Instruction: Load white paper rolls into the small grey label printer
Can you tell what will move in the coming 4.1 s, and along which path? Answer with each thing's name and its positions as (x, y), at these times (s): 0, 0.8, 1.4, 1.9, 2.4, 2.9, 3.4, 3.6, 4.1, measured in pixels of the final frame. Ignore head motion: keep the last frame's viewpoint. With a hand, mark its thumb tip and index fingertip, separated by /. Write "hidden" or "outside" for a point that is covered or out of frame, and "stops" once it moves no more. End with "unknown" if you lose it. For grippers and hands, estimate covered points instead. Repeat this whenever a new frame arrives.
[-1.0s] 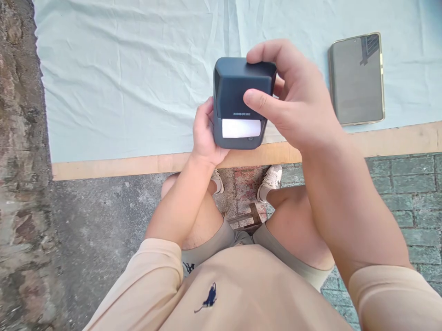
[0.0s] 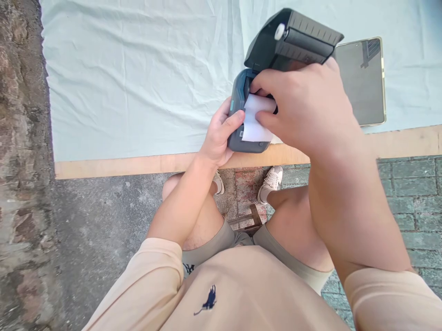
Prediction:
small grey label printer: (250, 112) (242, 100) (243, 101) (243, 101) (244, 106) (240, 103) (246, 106) (247, 107) (241, 104)
white paper roll with narrow core: (258, 116) (349, 43) (335, 88) stops
white paper roll with wide black core: (300, 82) (300, 82) (300, 82) (308, 46) (251, 91) (238, 87) (249, 88) (246, 91) (242, 96)
left hand: (243, 107)/(248, 99) (216, 90)/(240, 93) (217, 91)/(239, 96) (217, 91)/(238, 96) (225, 98)/(241, 97) (218, 90)/(241, 96) (220, 96)/(242, 98) (219, 98)/(243, 99) (212, 94)/(238, 97)
right hand: (270, 108)/(255, 103) (322, 65)/(335, 33) (334, 46)/(316, 56) (305, 69)/(289, 22) (259, 100)/(241, 87) (271, 103)/(246, 94) (266, 93)/(243, 59) (270, 88)/(245, 47) (261, 98)/(245, 98)

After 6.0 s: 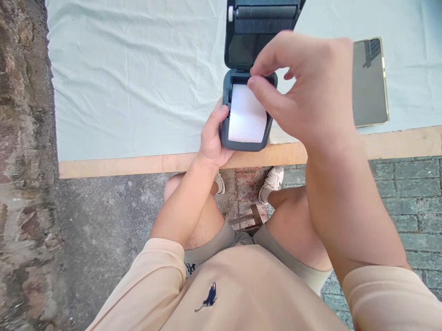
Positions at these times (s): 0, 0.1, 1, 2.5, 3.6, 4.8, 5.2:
small grey label printer: (247, 109) (248, 110) (240, 103) (242, 103) (249, 108) (248, 107) (250, 111)
white paper roll with narrow core: (334, 89) (334, 89) (334, 89) (345, 70) (249, 112) (250, 103) (258, 115)
white paper roll with wide black core: (247, 109) (250, 110) (350, 23) hidden hidden hidden (325, 54)
left hand: (220, 98)/(240, 101) (225, 100)/(241, 100) (214, 95)/(235, 97) (216, 95)/(239, 95) (241, 115)/(240, 100) (217, 96)/(241, 98) (241, 105)/(246, 100)
right hand: (262, 83)/(261, 89) (258, 101)/(251, 99) (348, 58)/(339, 17) (302, 88)/(325, 51) (293, 39)/(288, 5) (277, 62)/(299, 72) (266, 111)/(252, 97)

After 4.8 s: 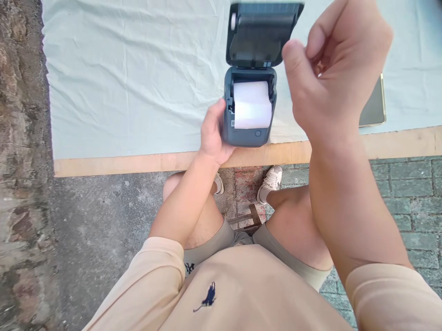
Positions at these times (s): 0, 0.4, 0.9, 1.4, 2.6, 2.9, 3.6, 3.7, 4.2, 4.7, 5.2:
small grey label printer: (249, 106) (251, 110) (245, 101) (244, 101) (243, 103) (249, 105) (244, 105) (242, 103) (249, 108) (241, 103) (241, 102)
white paper roll with narrow core: (251, 101) (259, 114) (306, 86) (283, 101) stops
white paper roll with wide black core: hidden (326, 53) (326, 53) (326, 53) (244, 102) (250, 110) (245, 127) (243, 124) (251, 110) (371, 17) (332, 45)
left hand: (217, 94)/(242, 97) (242, 103)/(247, 99) (219, 95)/(238, 97) (222, 95)/(237, 99) (232, 99)/(238, 98) (242, 114)/(240, 99) (215, 98)/(235, 99) (215, 99)/(232, 100) (226, 95)/(243, 99) (214, 96)/(236, 99) (217, 95)/(238, 98)
right hand: (279, 61)/(301, 70) (267, 110)/(253, 96) (294, 96)/(303, 73) (328, 70)/(339, 55) (239, 124)/(244, 128) (307, 29)/outside (256, 105)/(257, 71) (258, 114)/(254, 75) (256, 102)/(251, 97) (395, 13)/outside (333, 46)/(340, 34)

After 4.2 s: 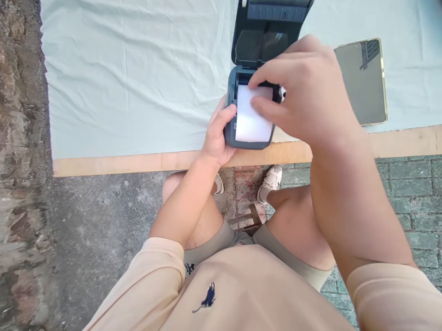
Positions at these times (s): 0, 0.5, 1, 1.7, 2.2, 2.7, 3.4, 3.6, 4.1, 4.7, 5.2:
small grey label printer: (251, 107) (242, 102) (243, 101) (243, 101) (244, 101) (244, 100) (250, 106) stops
white paper roll with narrow core: (282, 95) (282, 95) (282, 95) (282, 95) (283, 99) (323, 60) (254, 97) (255, 94) (249, 93) (256, 114) (251, 131)
white paper roll with wide black core: (253, 109) (375, 14) (335, 43) (307, 63) (311, 52) stops
left hand: (227, 93)/(245, 97) (216, 94)/(238, 98) (219, 93)/(240, 97) (219, 95)/(238, 98) (220, 95)/(239, 97) (220, 94)/(239, 97) (232, 99)/(240, 98) (231, 99)/(240, 95) (229, 96)/(241, 96) (246, 113)/(246, 98) (224, 94)/(244, 105)
right hand: (258, 100)/(253, 95) (399, 10)/outside (335, 45)/(343, 32) (303, 84)/(317, 26) (279, 109)/(270, 90) (306, 86)/(323, 62) (264, 96)/(272, 93) (263, 94)/(275, 93) (260, 100)/(265, 101) (315, 39)/(316, 15) (247, 114)/(254, 79)

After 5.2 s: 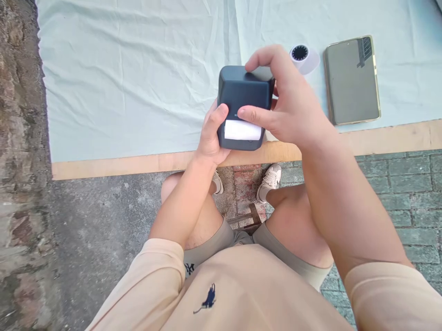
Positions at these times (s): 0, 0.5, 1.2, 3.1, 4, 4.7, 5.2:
white paper roll with narrow core: (242, 131) (237, 125) (254, 115) (281, 104) stops
white paper roll with wide black core: (300, 59) hidden hidden (276, 53) hidden (242, 123) (238, 119)
left hand: (216, 95)/(237, 105) (211, 100)/(229, 100) (232, 107)/(244, 97) (216, 98)/(234, 97) (222, 99)/(232, 96) (222, 100)/(240, 101) (215, 99)/(230, 100)
right hand: (239, 114)/(245, 79) (251, 114)/(259, 78) (261, 110)/(248, 93) (266, 82)/outside unknown

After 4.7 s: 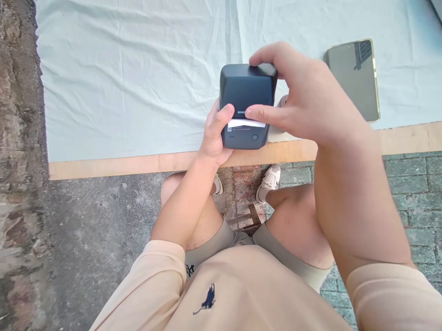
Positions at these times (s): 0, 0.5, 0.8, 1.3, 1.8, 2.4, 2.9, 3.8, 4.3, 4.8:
white paper roll with narrow core: (282, 104) (282, 104) (282, 104) (282, 104) (282, 104) (282, 104) (298, 83) (264, 75) (253, 85) (281, 48)
white paper roll with wide black core: (245, 123) (242, 119) (242, 105) (255, 115) (363, 35) (307, 70) (307, 70) hidden hidden hidden
left hand: (225, 99)/(243, 101) (217, 99)/(233, 100) (203, 89)/(238, 93) (221, 93)/(246, 97) (215, 86)/(242, 93) (217, 85)/(243, 87) (217, 85)/(245, 86) (224, 89)/(243, 93) (223, 90)/(240, 98) (218, 88)/(243, 94)
right hand: (254, 113)/(249, 74) (259, 115)/(258, 78) (264, 81)/(278, 60) (262, 107)/(246, 92) (363, 29)/(347, 5) (329, 76)/(333, 36) (291, 98)/(295, 52) (268, 91)/(262, 66) (260, 94)/(257, 86) (273, 86)/(275, 32)

